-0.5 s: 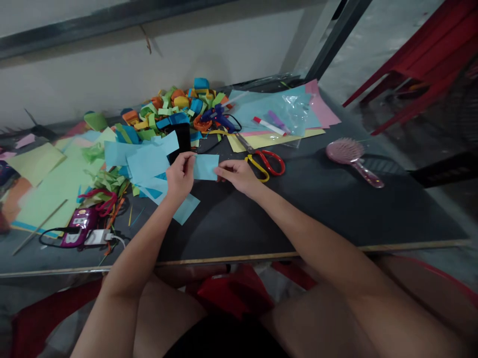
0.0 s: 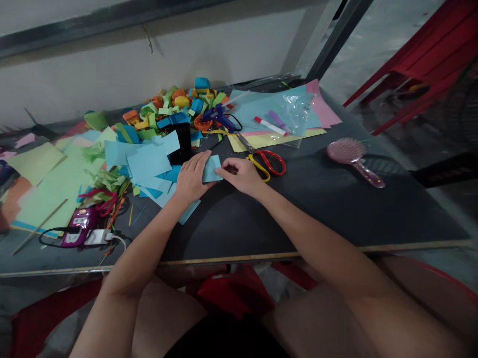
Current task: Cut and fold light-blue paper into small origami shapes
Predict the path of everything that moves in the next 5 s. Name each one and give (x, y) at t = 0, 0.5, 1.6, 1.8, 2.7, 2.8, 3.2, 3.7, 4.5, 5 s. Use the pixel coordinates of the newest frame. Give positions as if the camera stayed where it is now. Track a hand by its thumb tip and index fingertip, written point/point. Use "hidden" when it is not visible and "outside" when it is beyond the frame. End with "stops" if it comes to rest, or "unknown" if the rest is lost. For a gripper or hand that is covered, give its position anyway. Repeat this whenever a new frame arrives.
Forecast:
light-blue origami paper: (209, 169) (210, 167) (218, 174) (218, 175) (217, 173) (218, 173) (218, 173) (220, 172) (221, 175) (213, 174)
left hand: (221, 180)/(212, 152) (206, 165)/(202, 167) (210, 178)/(222, 174) (213, 183)/(217, 180) (208, 171)/(204, 174) (207, 171)/(204, 174) (207, 172)/(214, 169) (231, 203)/(221, 171) (212, 186)/(208, 174) (214, 183)/(208, 177)
right hand: (214, 170)/(223, 174) (218, 167)/(227, 172) (226, 172)/(223, 168) (220, 183)/(215, 176) (227, 168)/(229, 170) (227, 167)/(229, 169) (228, 168)/(227, 168) (229, 172)/(223, 168) (219, 189)/(230, 178) (220, 175)/(219, 175)

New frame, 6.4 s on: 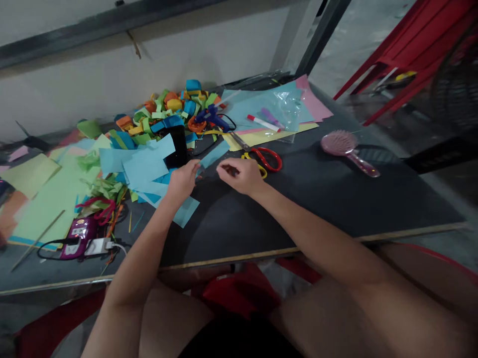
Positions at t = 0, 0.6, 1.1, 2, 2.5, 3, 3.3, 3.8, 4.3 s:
light-blue origami paper: (212, 156) (216, 166) (216, 165) (215, 160) (211, 173) (214, 175) (216, 176) (220, 171) (205, 148)
left hand: (197, 168)/(202, 165) (208, 176)/(215, 158) (222, 177)/(219, 187) (207, 170)/(206, 161) (211, 173)/(210, 164) (211, 179)/(211, 182) (213, 180)/(213, 182) (210, 178)/(212, 176) (195, 167)/(198, 161)
right hand: (219, 168)/(220, 171) (218, 156)/(225, 168) (218, 158)/(222, 171) (232, 149)/(234, 140) (221, 167)/(216, 172) (219, 173)/(217, 177) (222, 173)/(219, 178) (234, 164)/(232, 168) (234, 156)/(235, 157)

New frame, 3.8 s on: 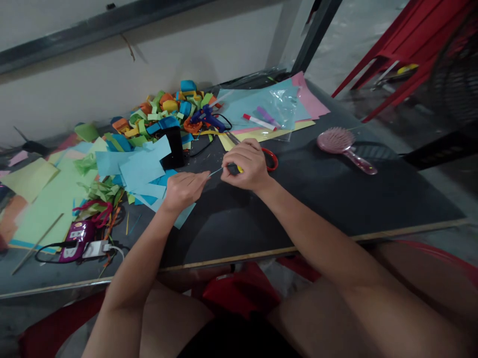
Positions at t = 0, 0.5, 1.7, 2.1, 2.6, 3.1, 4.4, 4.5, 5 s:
light-blue origami paper: (215, 172) (199, 149) (212, 177) (210, 171) (208, 167) (209, 169) (206, 163) (204, 165) (197, 163)
left hand: (205, 179)/(208, 177) (190, 169)/(193, 162) (213, 174)/(218, 176) (204, 165)/(204, 178) (200, 166)/(206, 163) (200, 168)/(200, 163) (191, 162)/(176, 165) (188, 160)/(173, 164) (180, 162)/(169, 163)
right hand: (228, 165)/(227, 169) (229, 157)/(230, 157) (211, 165)/(224, 157) (209, 168)/(214, 164) (211, 165)/(217, 161) (212, 167)/(222, 155) (217, 157)/(220, 164) (217, 157)/(221, 166) (225, 157)/(223, 138)

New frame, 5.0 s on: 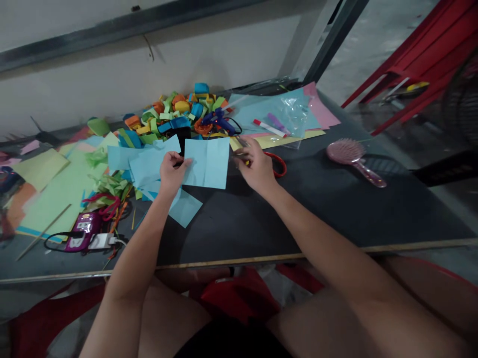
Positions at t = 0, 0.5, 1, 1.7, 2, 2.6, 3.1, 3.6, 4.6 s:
light-blue origami paper: (206, 163) (205, 167) (208, 172) (211, 173) (211, 172) (215, 176) stops
left hand: (190, 161)/(179, 161) (191, 165)/(184, 162) (193, 173)/(193, 164) (196, 174)/(197, 157) (201, 176)/(211, 170) (208, 181)/(215, 172) (211, 187)/(217, 175) (220, 189)/(217, 173) (222, 195)/(217, 172)
right hand: (235, 159)/(235, 140) (224, 178)/(217, 185) (225, 181)/(216, 185) (228, 183)/(220, 186) (228, 183)/(221, 187) (232, 190)/(226, 193) (222, 182)/(219, 168) (217, 182)/(217, 169) (218, 180)/(215, 180)

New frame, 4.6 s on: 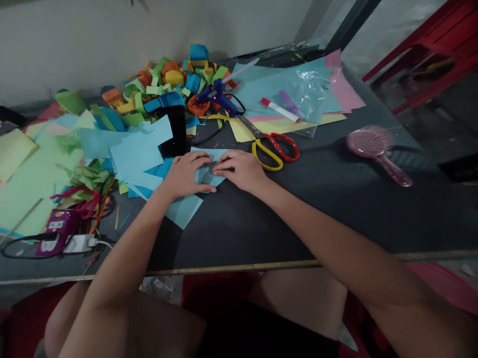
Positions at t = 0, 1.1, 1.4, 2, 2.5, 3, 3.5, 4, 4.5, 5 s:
left hand: (219, 190)/(213, 163) (216, 187)/(214, 162) (217, 192)/(216, 162) (218, 190)/(216, 161) (219, 190)/(215, 160) (218, 189)/(216, 161) (218, 188)/(216, 160) (204, 191)/(216, 167) (213, 181)/(210, 171) (214, 180)/(209, 166)
right hand: (213, 172)/(210, 173) (214, 173)/(211, 172) (213, 172)/(212, 169) (214, 168)/(214, 170) (215, 168)/(214, 168) (215, 176)/(225, 142) (227, 170)/(255, 122) (223, 179)/(216, 174) (224, 190)/(215, 161) (241, 184)/(221, 177)

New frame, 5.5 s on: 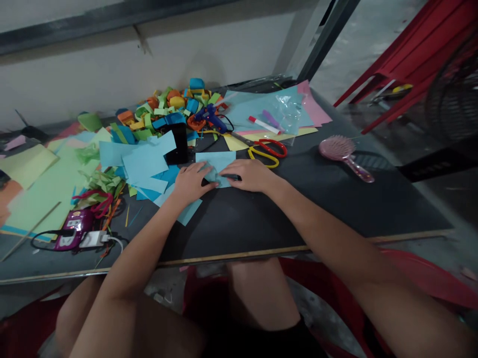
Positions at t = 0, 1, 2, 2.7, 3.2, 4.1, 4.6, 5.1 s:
left hand: (217, 184)/(213, 167) (209, 180)/(209, 170) (200, 175)/(210, 172) (215, 186)/(214, 176) (216, 181)/(214, 175) (220, 186)/(215, 176) (215, 180)/(215, 174) (216, 179)/(216, 171)

